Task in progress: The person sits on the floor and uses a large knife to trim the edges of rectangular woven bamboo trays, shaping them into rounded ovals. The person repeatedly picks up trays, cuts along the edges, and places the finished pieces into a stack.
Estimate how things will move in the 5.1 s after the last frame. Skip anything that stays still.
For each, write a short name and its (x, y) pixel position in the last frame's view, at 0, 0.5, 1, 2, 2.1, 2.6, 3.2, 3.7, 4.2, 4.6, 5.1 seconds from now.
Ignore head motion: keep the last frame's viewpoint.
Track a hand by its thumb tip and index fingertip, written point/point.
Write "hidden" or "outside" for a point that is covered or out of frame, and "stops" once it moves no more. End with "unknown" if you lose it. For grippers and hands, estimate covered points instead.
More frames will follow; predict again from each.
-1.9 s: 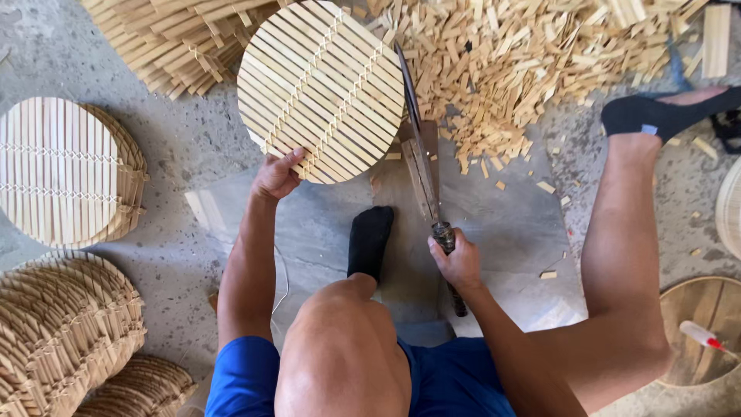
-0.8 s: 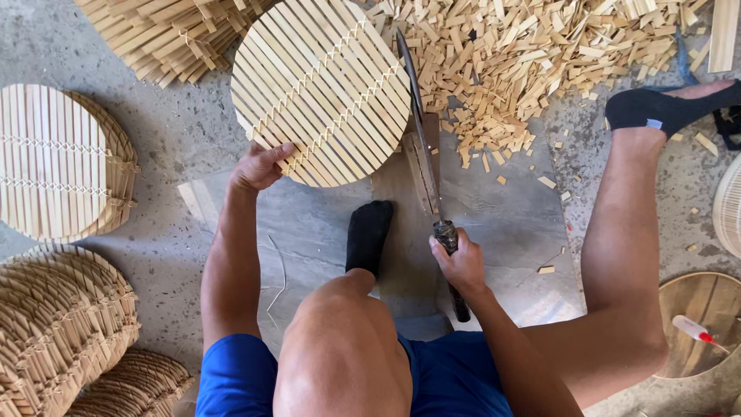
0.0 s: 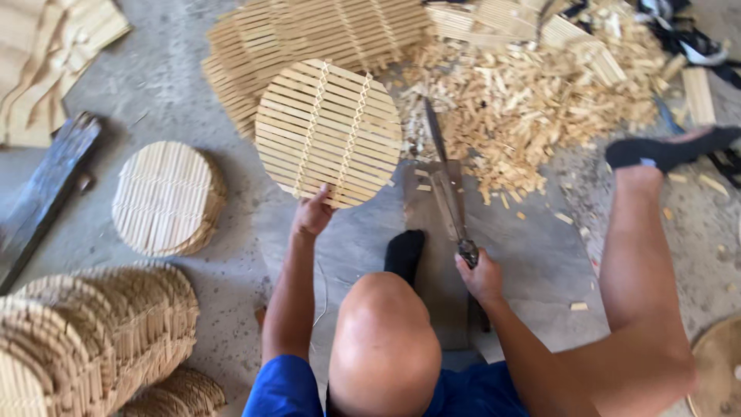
round woven bamboo tray: (329, 133) (277, 166) (179, 184) stops
rectangular woven bamboo tray: (359, 25) (359, 25) (359, 25) (359, 25) (359, 25) (359, 25) outside outside (516, 130) (579, 187) (571, 186)
large black-handled cutting knife: (454, 208) (471, 199) (470, 191) (474, 213) (472, 213) (473, 214) (467, 215) (497, 211) (500, 267) stops
left hand: (325, 187)/(328, 175) (303, 203)/(305, 195) (238, 207)/(249, 204) (353, 77)/(353, 77) (364, 66)/(356, 56) (354, 47)/(348, 53) (375, 35)/(369, 42) outside (490, 45)/(484, 60) (548, 147)/(547, 141) (534, 163)/(541, 151)
right hand: (459, 257)/(474, 257) (467, 261)/(482, 260) (468, 260)/(484, 260) (474, 258)/(486, 256) (472, 259)/(483, 259) (480, 257)/(490, 254) (471, 264)/(479, 259) (487, 254)/(500, 248) (604, 238)/(582, 219) (648, 250)/(628, 248) (651, 252)/(628, 246)

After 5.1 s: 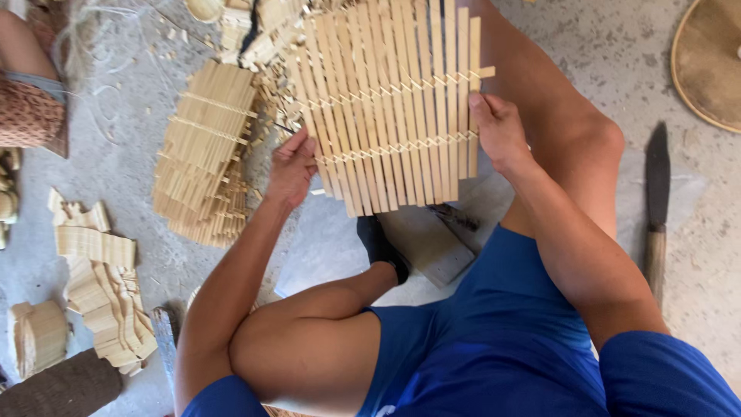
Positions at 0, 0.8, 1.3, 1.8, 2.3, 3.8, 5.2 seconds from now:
rectangular woven bamboo tray: (388, 108) (375, 121) (319, 110) (249, 216) (280, 201) (287, 205) (289, 201)
large black-handled cutting knife: (435, 210) (435, 210) (435, 210) (435, 210) (360, 195) (360, 188) (381, 197)
left hand: (314, 141)/(318, 125) (305, 150)/(311, 138) (296, 231)/(313, 207) (293, 242)/(292, 232) (310, 222)/(311, 216) (319, 223)/(323, 216) (316, 238)/(314, 228)
right hand: (475, 96)/(462, 108) (447, 121)/(441, 122) (381, 129)/(377, 119) (366, 185)/(373, 170) (369, 229)/(386, 217) (385, 226)/(391, 213) (399, 227)/(408, 212)

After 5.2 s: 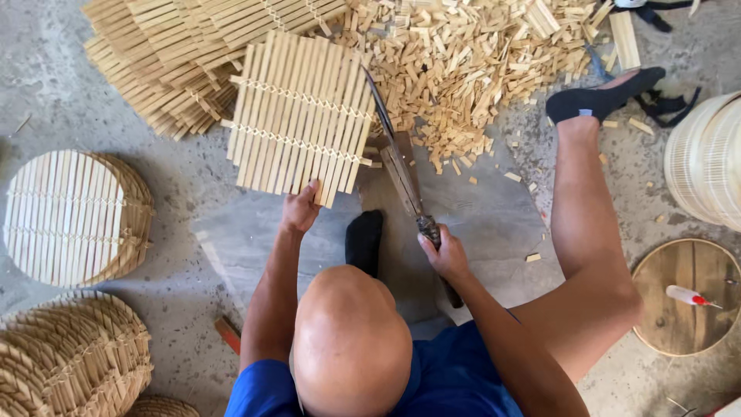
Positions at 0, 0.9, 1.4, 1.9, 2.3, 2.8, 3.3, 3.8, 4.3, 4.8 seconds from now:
left hand: (312, 180)/(311, 166) (307, 179)/(307, 165) (304, 178)/(304, 164) (293, 171)/(295, 157) (292, 176)/(293, 160) (292, 182)/(293, 166) (282, 174)/(284, 159) (269, 174)/(270, 174) (320, 171)/(321, 159) (321, 178)/(320, 168)

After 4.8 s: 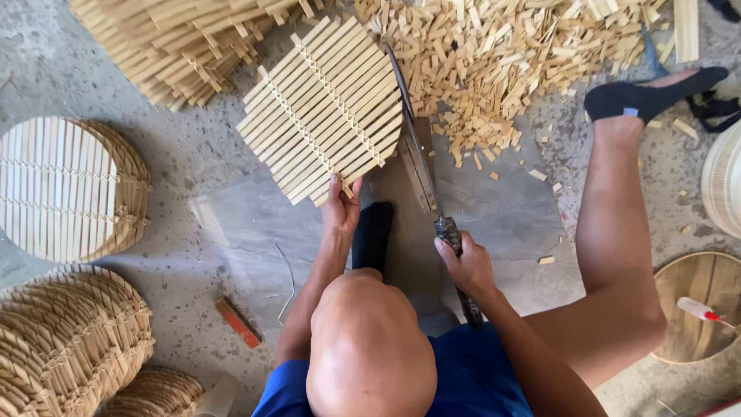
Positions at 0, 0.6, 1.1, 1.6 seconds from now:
rectangular woven bamboo tray: (322, 110) (303, 99) (306, 96) (314, 102)
left hand: (332, 176)/(332, 165) (317, 171)/(319, 158) (301, 163)/(307, 154) (300, 166)/(306, 158)

